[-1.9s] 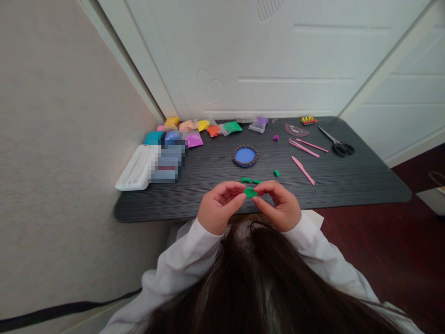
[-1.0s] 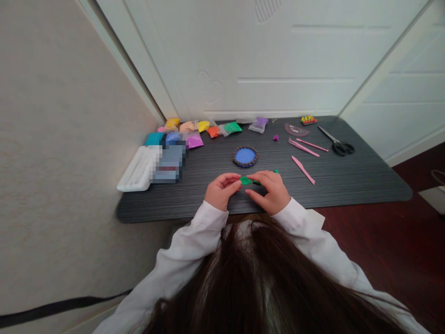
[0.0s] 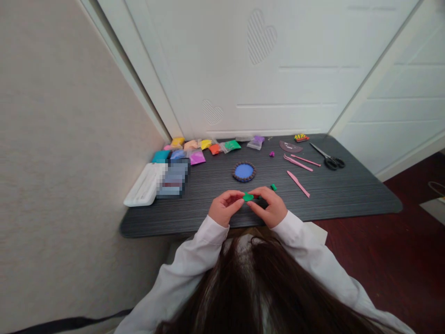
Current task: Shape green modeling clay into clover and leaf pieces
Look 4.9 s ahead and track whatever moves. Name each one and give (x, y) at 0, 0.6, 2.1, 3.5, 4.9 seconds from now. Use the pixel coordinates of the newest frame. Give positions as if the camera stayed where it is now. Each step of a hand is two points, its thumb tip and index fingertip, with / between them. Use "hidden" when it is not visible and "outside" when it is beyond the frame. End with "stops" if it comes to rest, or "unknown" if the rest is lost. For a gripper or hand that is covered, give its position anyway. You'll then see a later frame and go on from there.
left hand: (244, 202)/(243, 195) (243, 200)/(241, 193) (245, 203)/(241, 195) (240, 196)/(233, 185) (240, 197)/(234, 185)

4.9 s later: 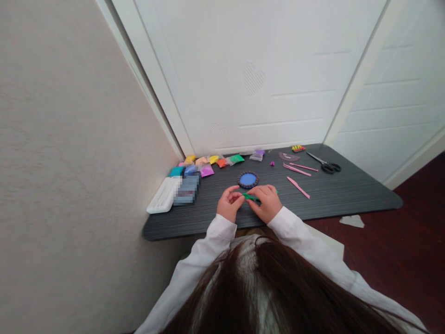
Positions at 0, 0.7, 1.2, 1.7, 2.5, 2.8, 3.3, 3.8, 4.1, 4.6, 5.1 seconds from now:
left hand: (245, 197)/(239, 188) (243, 197)/(239, 190) (244, 197)/(242, 195) stops

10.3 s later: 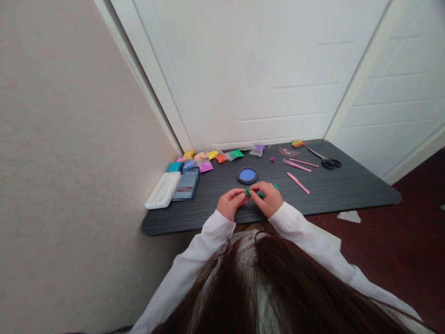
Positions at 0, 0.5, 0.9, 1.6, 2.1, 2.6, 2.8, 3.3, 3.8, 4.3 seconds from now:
left hand: (246, 195)/(246, 192) (244, 194)/(243, 191) (246, 194)/(243, 192) (247, 194)/(245, 193) (245, 193)/(245, 192) (245, 193)/(245, 193) (245, 193)/(245, 193) (245, 193)/(244, 194) (241, 192)/(242, 191) (238, 191)/(238, 188)

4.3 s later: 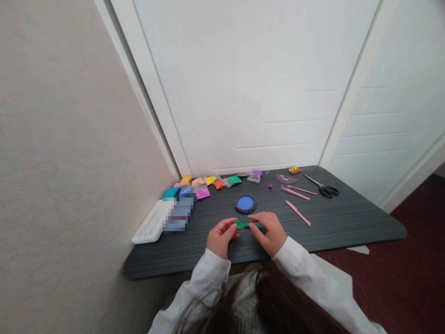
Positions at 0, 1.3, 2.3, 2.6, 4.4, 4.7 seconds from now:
small green clay lump: (248, 226) (257, 218) (243, 231) (241, 228) hidden (261, 239)
left hand: (237, 225)/(237, 220) (220, 217)/(222, 215) (240, 227)/(243, 231) (238, 227)/(239, 222) (215, 211)/(234, 187) (236, 220)/(256, 197)
right hand: (253, 226)/(250, 219) (256, 222)/(257, 217) (243, 236)/(247, 232) (243, 236)/(247, 229) (244, 257)/(252, 203) (266, 214)/(305, 185)

